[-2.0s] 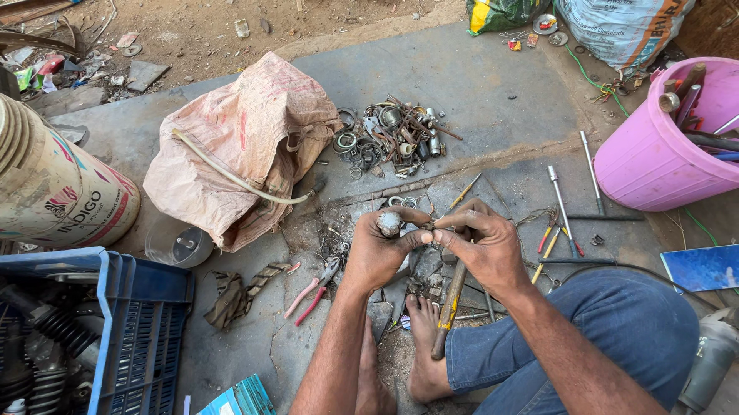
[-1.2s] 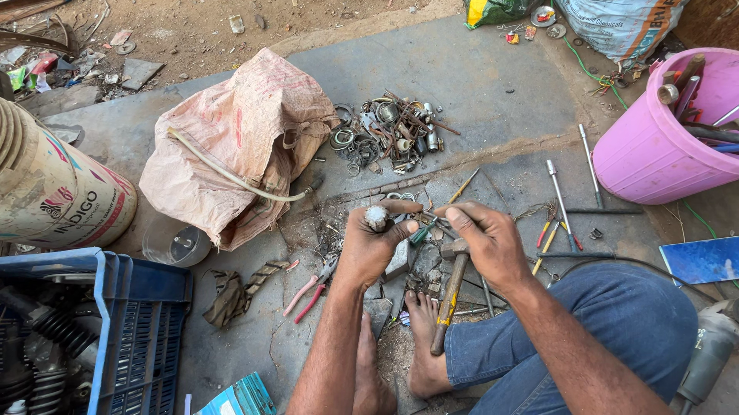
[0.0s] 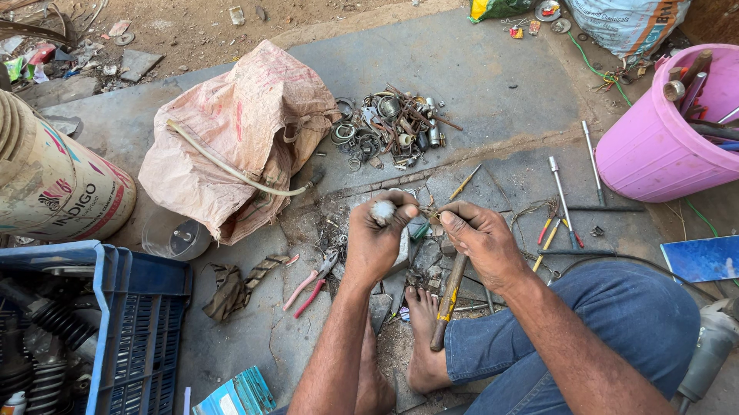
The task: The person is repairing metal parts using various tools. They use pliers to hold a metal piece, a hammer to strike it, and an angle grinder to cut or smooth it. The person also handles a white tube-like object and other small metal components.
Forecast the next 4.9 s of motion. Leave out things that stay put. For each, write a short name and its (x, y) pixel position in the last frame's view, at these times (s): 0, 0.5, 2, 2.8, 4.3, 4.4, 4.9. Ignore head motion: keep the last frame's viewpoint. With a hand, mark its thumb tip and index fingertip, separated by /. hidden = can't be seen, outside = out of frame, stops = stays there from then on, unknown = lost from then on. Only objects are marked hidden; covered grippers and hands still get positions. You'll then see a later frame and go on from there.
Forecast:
steel chisel: (383, 213) (372, 213) (406, 227) (391, 220) (412, 228) (419, 228) (419, 226)
small brass fitting: (434, 214) (432, 215) (448, 227) (433, 214) (428, 216) stops
left hand: (418, 211)/(414, 207) (413, 217)/(412, 198) (445, 236)/(439, 214) (428, 217)/(421, 210) (420, 221)/(417, 215) (425, 223)/(417, 215) (426, 224)/(413, 211)
right hand: (446, 216)/(435, 220) (445, 216)/(435, 219) (455, 221)/(439, 211) (441, 221)/(438, 212) (436, 228)/(437, 215) stops

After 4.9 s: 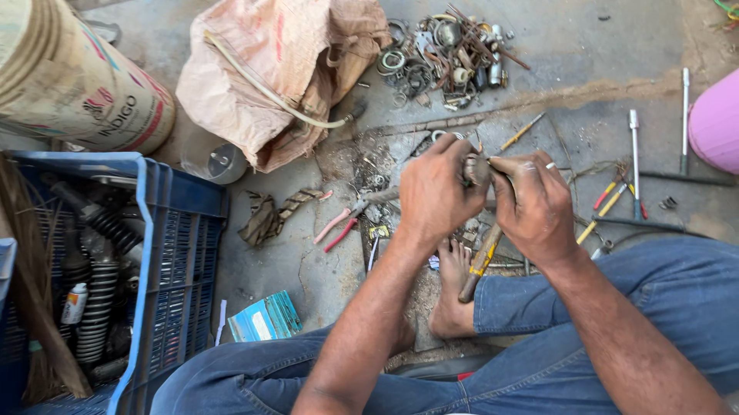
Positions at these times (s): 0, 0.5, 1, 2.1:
steel chisel: (473, 171) (456, 166) (402, 145) (332, 176)
small brass fitting: (487, 161) (482, 168) (530, 188) (467, 173)
left hand: (483, 169)/(470, 152) (473, 177)/(464, 164) (429, 148)/(426, 147) (362, 183)/(352, 194)
right hand: (497, 174)/(499, 162) (491, 179)/(491, 165) (531, 185)/(532, 173) (486, 173)/(461, 167)

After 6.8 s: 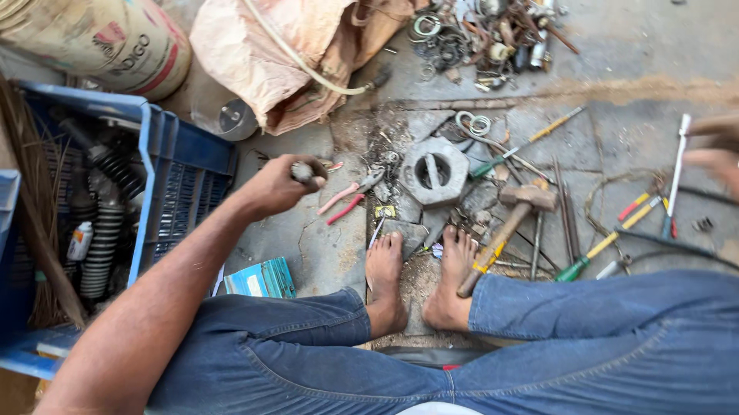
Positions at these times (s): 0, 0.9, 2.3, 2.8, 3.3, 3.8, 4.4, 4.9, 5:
steel chisel: (303, 174) (325, 205) (312, 225) (321, 236) stops
white hose with metal end fitting: (294, 56) (294, 56) (294, 56) (292, 65) (349, 88) (376, 136) (387, 147) (427, 183) (463, 209)
hammer with yellow-taped wooden handle: (503, 235) (498, 233) (580, 206) stops
left hand: (325, 184)/(323, 180) (328, 218)/(334, 209) (349, 260)/(347, 256) (356, 268)/(353, 264) (385, 185)/(393, 157) (460, 208)/(454, 181) (456, 214)/(457, 185) (491, 237)/(488, 219) (492, 234)/(495, 214)
right hand: (655, 162)/(655, 137) (514, 219)/(502, 218) (451, 152)/(444, 145) (373, 93)/(367, 71) (444, 100)/(438, 80) (510, 195)/(512, 156) (503, 208)/(510, 169) (525, 181)/(528, 129) (519, 170)/(506, 135)

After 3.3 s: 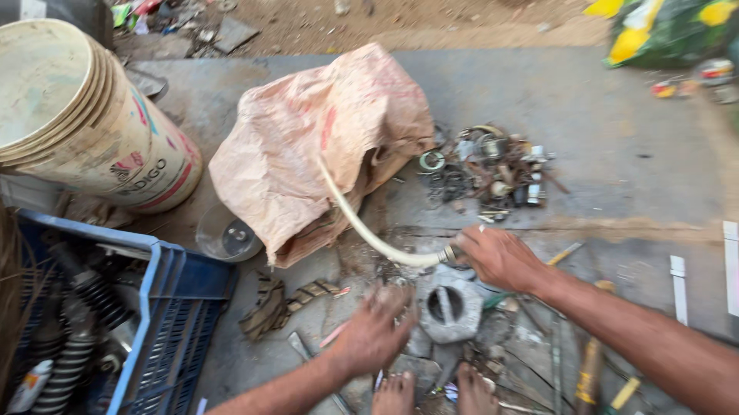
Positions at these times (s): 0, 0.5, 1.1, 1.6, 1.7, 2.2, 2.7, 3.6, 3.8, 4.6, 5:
white hose with metal end fitting: (364, 231) (408, 314) (418, 325) (458, 362) (499, 396) (512, 362) (519, 358) (522, 350) (529, 343) (558, 305) (583, 263)
left hand: (404, 343)/(413, 315) outside/(514, 413) outside outside outside outside/(533, 400) (481, 399)/(496, 360) outside/(519, 395) outside/(516, 383) (493, 380)/(498, 356) (503, 361)/(489, 333)
right hand: (462, 261)/(456, 243) outside/(566, 382) outside/(571, 403) outside/(584, 362) (582, 409)/(555, 352) outside outside (527, 372)/(514, 345) (538, 384)/(524, 344) outside/(602, 413) (659, 388)/(645, 360)

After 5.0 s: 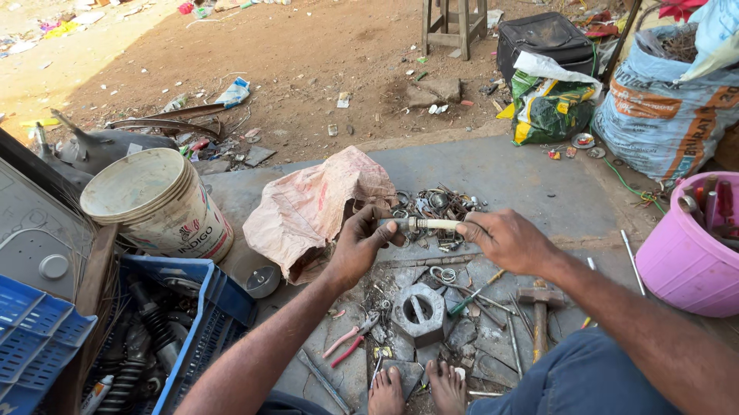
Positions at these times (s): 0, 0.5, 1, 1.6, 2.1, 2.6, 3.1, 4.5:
white hose with metal end fitting: (468, 227) (460, 228) (455, 245) (449, 261) (452, 266) (452, 267) (469, 267) (463, 334)
left hand: (395, 224)/(395, 225) (391, 242)/(381, 233) (387, 263)/(376, 249) (382, 279)/(378, 266) (385, 285)/(381, 269) (383, 287)/(380, 269) (382, 291)/(380, 272) (393, 299)/(389, 296)
right hand: (460, 230)/(468, 234) (450, 233)/(458, 233) (453, 254)/(457, 245) (448, 272)/(450, 262) (451, 277)/(457, 271) (450, 277)/(460, 276) (446, 280)/(456, 278) (460, 332)/(460, 337)

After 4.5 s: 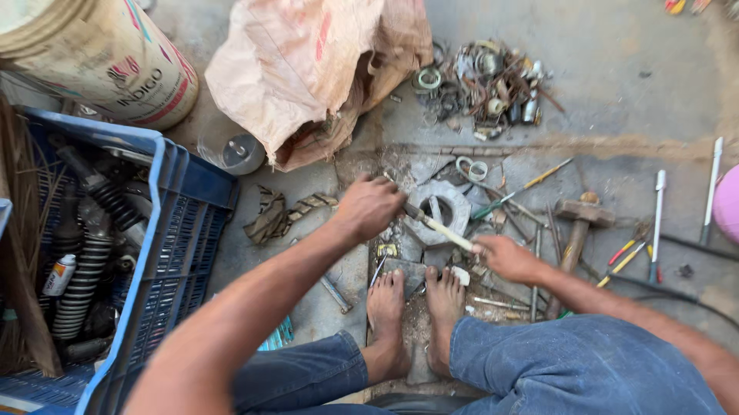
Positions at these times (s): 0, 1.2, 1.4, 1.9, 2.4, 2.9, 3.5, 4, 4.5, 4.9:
white hose with metal end fitting: (476, 249) (464, 252) (455, 251) (453, 249) (458, 252) (493, 280) (493, 273) (474, 270) (469, 272) (451, 235)
red-handled pliers: hidden (364, 234) (379, 240) (390, 239) (389, 238) (392, 242) (392, 237) (376, 235) (367, 234) (353, 224)
left hand: (399, 210)/(394, 204) (371, 241)/(361, 244) (386, 251)/(383, 250) (402, 248)/(395, 248) (391, 260)/(386, 247) (387, 259)/(383, 248) (394, 257)/(389, 247) (381, 251)/(377, 242) (376, 249)/(376, 231) unknown
right hand: (474, 248)/(471, 249) (459, 246)/(454, 258) (453, 244)/(448, 255) (451, 243)/(445, 251) (453, 244)/(450, 254) (457, 260)/(460, 262) (461, 252)/(471, 256) (458, 260)/(465, 264) (538, 291)/(554, 280) outside

